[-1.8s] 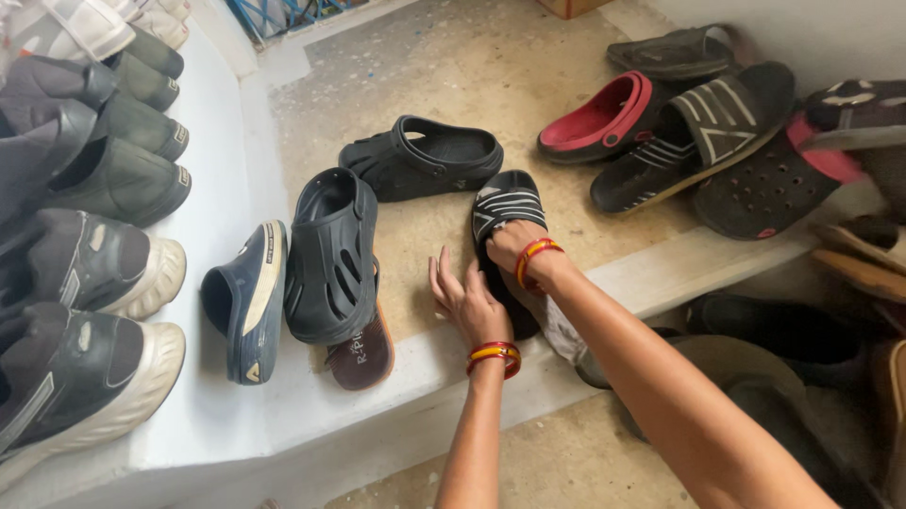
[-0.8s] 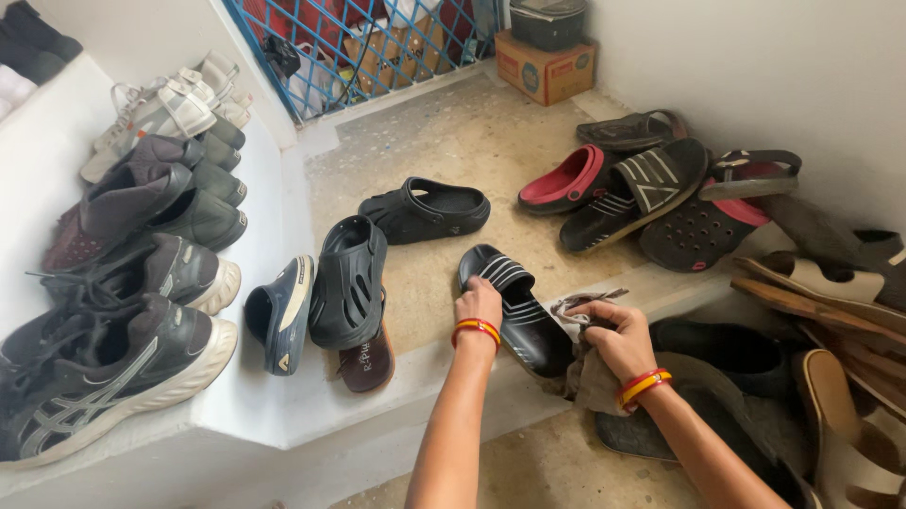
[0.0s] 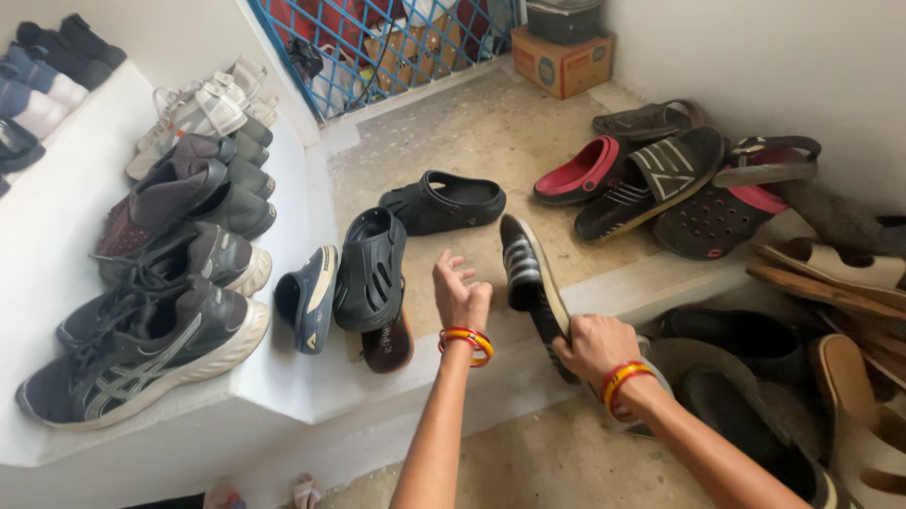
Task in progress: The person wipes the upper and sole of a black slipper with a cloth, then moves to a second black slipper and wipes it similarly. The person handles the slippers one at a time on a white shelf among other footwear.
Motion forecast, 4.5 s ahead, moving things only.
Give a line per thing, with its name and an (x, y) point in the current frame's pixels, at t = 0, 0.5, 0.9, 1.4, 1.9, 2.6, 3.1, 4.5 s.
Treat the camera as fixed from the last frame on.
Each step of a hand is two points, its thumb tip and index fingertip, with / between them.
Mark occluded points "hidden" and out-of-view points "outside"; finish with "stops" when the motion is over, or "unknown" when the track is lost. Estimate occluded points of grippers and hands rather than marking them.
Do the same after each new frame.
black slide slipper with white stripes: (535, 294) (537, 295) (545, 308) (536, 312) (538, 310) (540, 313) (550, 318) (542, 314)
grey cleaning cloth: (623, 385) (601, 389) (614, 365) (563, 298) (576, 305) (572, 307) (579, 268) (565, 250)
left hand: (483, 288)/(449, 251) (494, 294)/(463, 262) (548, 332)/(491, 274) (514, 332)/(478, 270) (547, 333)/(515, 277) (550, 334)/(511, 272) (552, 337)/(515, 276) (551, 332)/(509, 267)
right hand: (556, 343)/(581, 343) (558, 333)/(577, 338) (591, 285)/(599, 301) (525, 312)/(516, 296) (556, 244)/(552, 221) (549, 237)/(558, 247) (510, 246)/(509, 242) (536, 237)/(530, 233)

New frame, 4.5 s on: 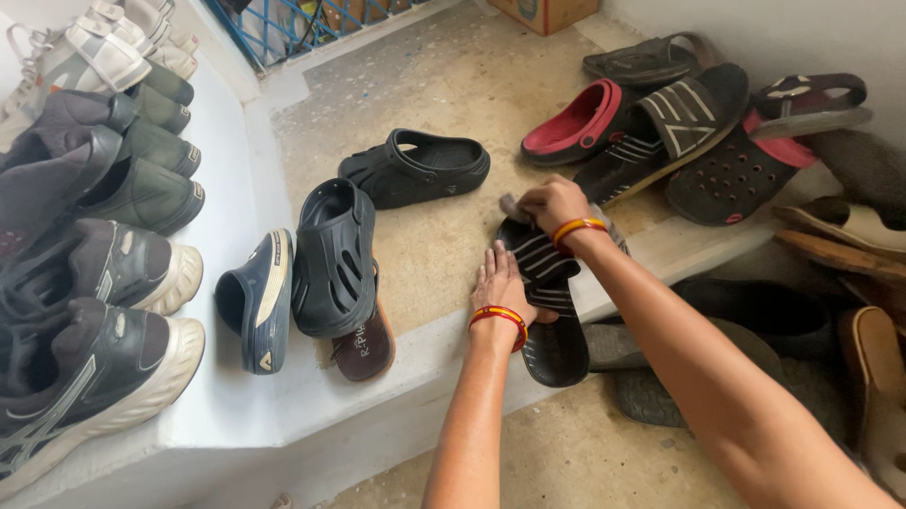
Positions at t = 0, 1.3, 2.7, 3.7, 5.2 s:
black slide slipper with white stripes: (544, 300) (532, 279) (527, 272) (526, 274) (289, 231)
grey cleaning cloth: (566, 223) (568, 353) (581, 319) (569, 344) (613, 267)
left hand: (555, 320)/(504, 246) (516, 256)/(499, 246) (518, 262)/(495, 260) (511, 266)/(492, 239) (588, 236)/(554, 197)
right hand: (532, 209)/(526, 204) (567, 395)/(541, 359) (502, 327)/(543, 285) (560, 398)/(538, 366) (618, 208)/(624, 161)

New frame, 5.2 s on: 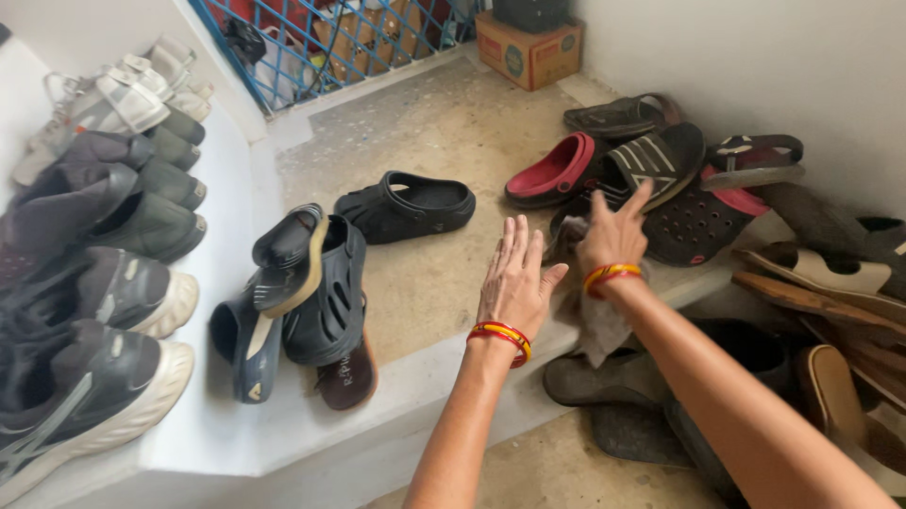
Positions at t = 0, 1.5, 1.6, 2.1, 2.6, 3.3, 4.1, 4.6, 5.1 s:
black slide slipper with white stripes: (637, 175) (461, 344) (463, 347) (464, 339) (468, 342) (470, 338) stops
grey cleaning cloth: (592, 294) (432, 294) (431, 281) (480, 324) (413, 282) (433, 256) (480, 248) (529, 305) (434, 288)
left hand: (563, 265)/(533, 229) (442, 307)/(444, 289) (430, 303)/(444, 292) (422, 307)/(449, 297) (397, 316)/(438, 283) (432, 300)/(445, 293) (446, 295)/(466, 296) (447, 295)/(470, 299) (406, 311)/(452, 281)
right hand: (595, 239)/(599, 196) (448, 307)/(444, 302) (435, 292)/(433, 286) (501, 343)/(494, 334) (418, 292)/(416, 284) (466, 271)/(442, 260) (505, 269)/(484, 257) (549, 332)/(539, 322) (441, 307)/(437, 298)

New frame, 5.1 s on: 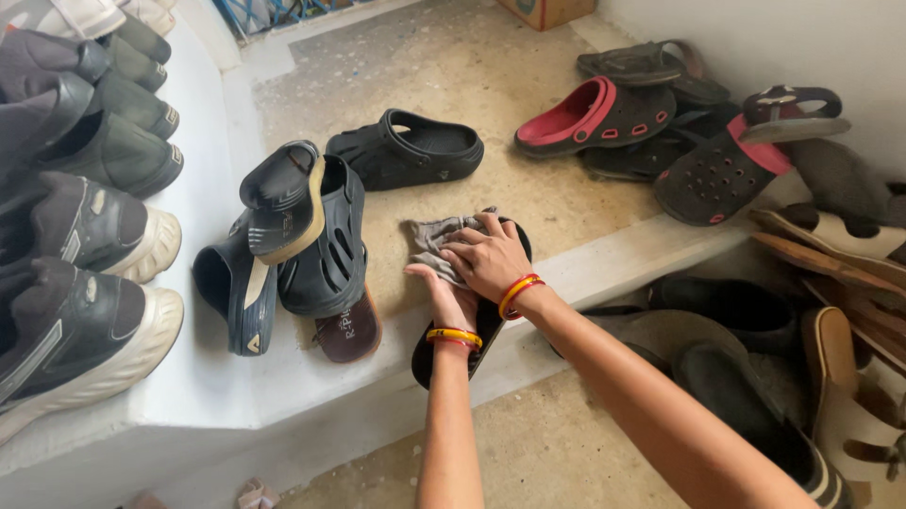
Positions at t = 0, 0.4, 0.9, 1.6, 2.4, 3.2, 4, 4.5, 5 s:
black slide slipper with white stripes: (476, 304) (465, 306) (470, 303) (467, 298) (490, 268) (489, 258) (489, 255) stops
grey cleaning cloth: (443, 245) (497, 291) (402, 280) (446, 219) (501, 304) (479, 286) (496, 272) (478, 302) (535, 297)
left hand: (410, 269)/(456, 241) (405, 272)/(463, 255) (400, 279)/(433, 247) (402, 277)/(456, 248) (434, 247)/(426, 237) (484, 234)/(427, 220) (493, 241)/(423, 217) (485, 241)/(424, 217) (480, 249)/(423, 210)
right hand: (450, 264)/(445, 256) (509, 315)/(501, 298) (409, 267)/(414, 263) (454, 224)/(457, 221) (502, 339)/(502, 309) (483, 333)/(484, 272) (491, 322)/(478, 277) (456, 295)/(477, 269) (514, 347)/(524, 280)

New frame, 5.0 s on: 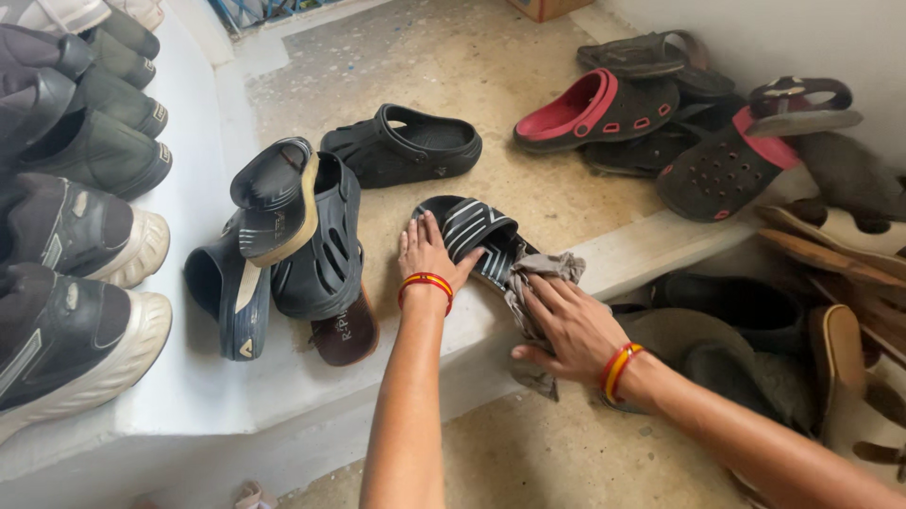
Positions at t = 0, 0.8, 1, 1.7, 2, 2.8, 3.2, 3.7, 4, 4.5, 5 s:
black slide slipper with white stripes: (491, 252) (490, 255) (493, 251) (488, 253) (483, 238) (500, 256) (541, 246) (513, 248) (512, 242) (514, 244) (525, 247)
grey cleaning cloth: (539, 304) (565, 301) (516, 279) (573, 311) (542, 263) (548, 316) (632, 257) (552, 196) (546, 193) (598, 317) (588, 331)
left hand: (482, 250)/(422, 209) (467, 256)/(423, 216) (467, 257)/(424, 216) (476, 254)/(424, 217) (482, 253)/(419, 219) (510, 265)/(440, 247) (543, 295)/(491, 220) (517, 249)/(482, 229) (517, 246)/(483, 228) (515, 242)/(473, 257) (523, 249)/(502, 237)
right hand: (517, 357)/(528, 286) (541, 340)/(544, 289) (477, 291)/(479, 258) (543, 329)/(563, 264) (477, 268)/(504, 227) (528, 321)/(582, 278) (636, 227)/(646, 222) (549, 177)/(556, 160) (538, 215)/(555, 191) (609, 321)/(609, 295) (526, 343)/(517, 299)

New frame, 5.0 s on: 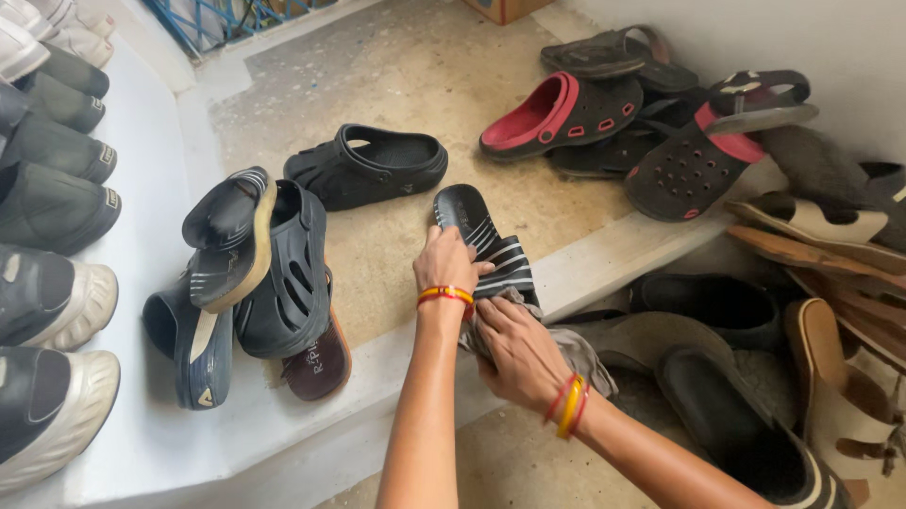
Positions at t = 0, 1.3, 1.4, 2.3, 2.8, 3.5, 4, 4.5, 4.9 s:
black slide slipper with white stripes: (487, 259) (466, 252) (468, 259) (473, 269) (479, 278) (483, 272) (486, 276) (488, 276) (495, 270)
grey cleaning cloth: (545, 344) (473, 262) (490, 275) (472, 283) (490, 297) (482, 323) (508, 345) (517, 262) (562, 353)
left hand: (484, 261)/(464, 250) (447, 259)/(423, 228) (447, 261)/(424, 230) (425, 248)/(417, 233) (428, 244)/(438, 230) (425, 245)/(445, 238) (435, 244)/(451, 241) (469, 266)/(454, 239) (466, 257)/(451, 235)
right hand: (485, 360)/(473, 316) (452, 283)/(451, 265) (478, 302)/(485, 290) (492, 334)/(467, 308) (492, 315)/(480, 264) (516, 340)/(483, 308) (531, 383)/(493, 363) (511, 281)/(509, 257) (574, 340)/(568, 320)

